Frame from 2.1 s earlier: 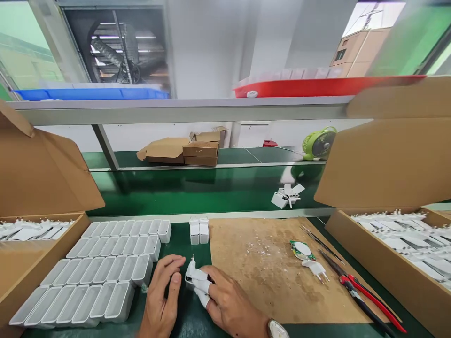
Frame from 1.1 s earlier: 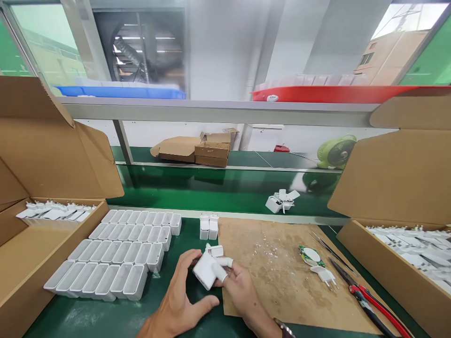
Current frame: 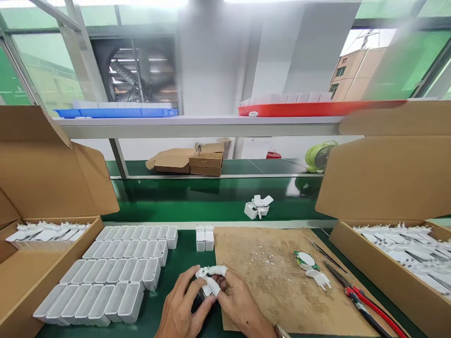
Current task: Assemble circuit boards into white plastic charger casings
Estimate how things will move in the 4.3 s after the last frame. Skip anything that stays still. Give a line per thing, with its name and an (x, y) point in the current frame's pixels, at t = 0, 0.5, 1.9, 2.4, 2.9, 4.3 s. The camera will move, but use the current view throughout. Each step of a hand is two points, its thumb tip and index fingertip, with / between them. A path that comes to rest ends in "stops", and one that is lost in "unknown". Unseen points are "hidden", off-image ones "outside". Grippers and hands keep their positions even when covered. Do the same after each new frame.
white charger with plug cap: (206, 282) (193, 260) (190, 243) stops
white plastic charger casing: (151, 273) (151, 273) hidden hidden hidden (200, 284)
circuit board with white plug cap: (307, 263) (307, 263) (304, 272) (254, 277) (247, 272) (209, 283)
left hand: (206, 294)/(204, 284) (192, 267)/(193, 260) unknown
right hand: (212, 285)/(206, 281) (220, 246)/(214, 233) (271, 269)/(271, 258) (268, 276)/(262, 272) (258, 290)/(248, 261) (237, 310)/(216, 293)

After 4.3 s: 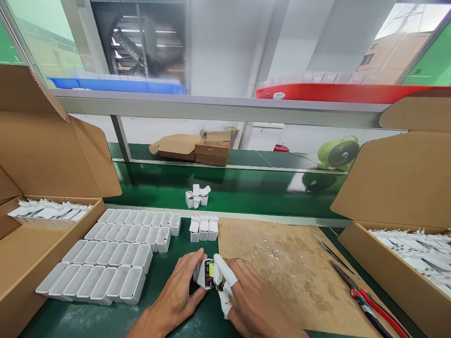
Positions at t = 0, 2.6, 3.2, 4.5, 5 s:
white plastic charger casing: (203, 273) (201, 261) (199, 265) (203, 270) (206, 268)
circuit board with white plug cap: (214, 274) (201, 255) (197, 260) (205, 262) (206, 263)
left hand: (202, 282)/(201, 251) (185, 254)/(192, 239) (190, 266)/(197, 247) (214, 292)/(204, 252) (210, 285)/(209, 265)
right hand: (241, 304)/(221, 285) (219, 276)/(200, 263) (216, 283)/(199, 275) (208, 272)/(211, 260) (210, 269)/(210, 261)

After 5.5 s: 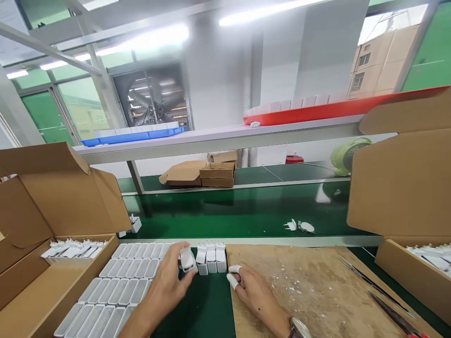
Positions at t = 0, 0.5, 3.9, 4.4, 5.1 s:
circuit board with white plug cap: (302, 226) (302, 226) hidden (178, 337) (171, 329)
left hand: (190, 271)/(190, 249) (190, 270)/(200, 235) outside/(187, 293) outside/(186, 298) outside/(184, 298)
right hand: (234, 276)/(232, 281) (235, 282)/(231, 260) unknown

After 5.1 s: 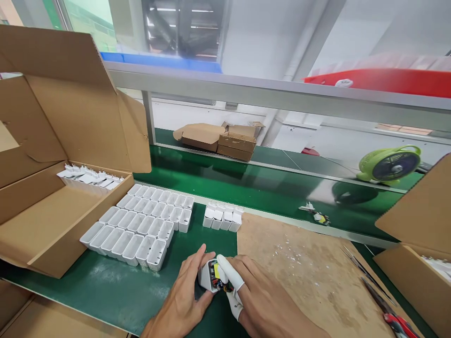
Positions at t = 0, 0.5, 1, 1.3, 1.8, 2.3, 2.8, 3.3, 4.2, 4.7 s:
circuit board with white plug cap: (219, 276) (219, 275) (220, 275) (220, 275) (220, 273) (219, 274) (220, 273) (219, 274) (206, 267) (206, 267)
left hand: (207, 285)/(204, 246) (211, 285)/(203, 245) (212, 288)/(203, 245) (212, 288)/(204, 246) (211, 288)/(204, 247) (211, 288)/(203, 247) (212, 289)/(203, 246) (214, 292)/(204, 246) (202, 268)/(199, 247) (197, 267)/(199, 254)
right hand: (249, 299)/(224, 276) (248, 298)/(225, 283) (252, 298)/(227, 280) (252, 297)/(228, 278) (253, 295)/(226, 276) (248, 294)/(225, 276) (250, 295)/(225, 276) (247, 293)/(226, 280) (225, 286)/(214, 271) (223, 289)/(208, 275)

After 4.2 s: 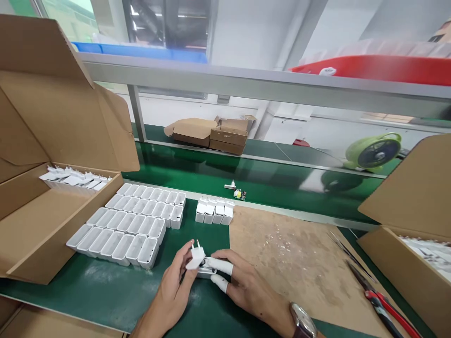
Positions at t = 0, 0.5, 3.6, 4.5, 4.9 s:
white plastic charger casing: (205, 269) (203, 268) (209, 264) (210, 250) (206, 258)
left hand: (194, 261)/(193, 241) (189, 261)/(192, 248) (235, 240)/(232, 224) (200, 270)/(183, 236) (190, 259)/(194, 250)
right hand: (217, 277)/(207, 264) (215, 280)/(201, 267) (209, 282)/(205, 268) (219, 264)/(203, 254) (217, 269)/(200, 256)

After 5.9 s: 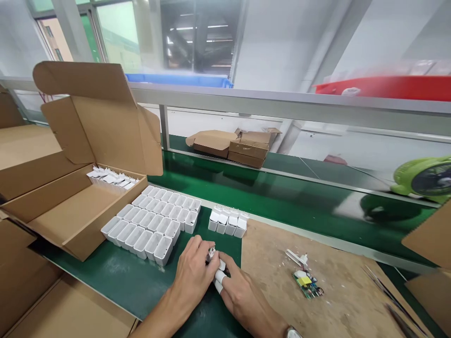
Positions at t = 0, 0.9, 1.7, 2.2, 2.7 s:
white plastic charger casing: (215, 264) (214, 269) (217, 268) (217, 272) (222, 273)
circuit board with white plug cap: (212, 256) (214, 258) (214, 261) (221, 260) (224, 262)
left hand: (211, 249)/(215, 246) (208, 275)/(211, 255) (205, 273)/(213, 262) (218, 291)/(209, 250) (221, 281)/(214, 246)
right hand: (227, 279)/(213, 273) (229, 280)/(220, 256) (230, 283)/(211, 261) unknown

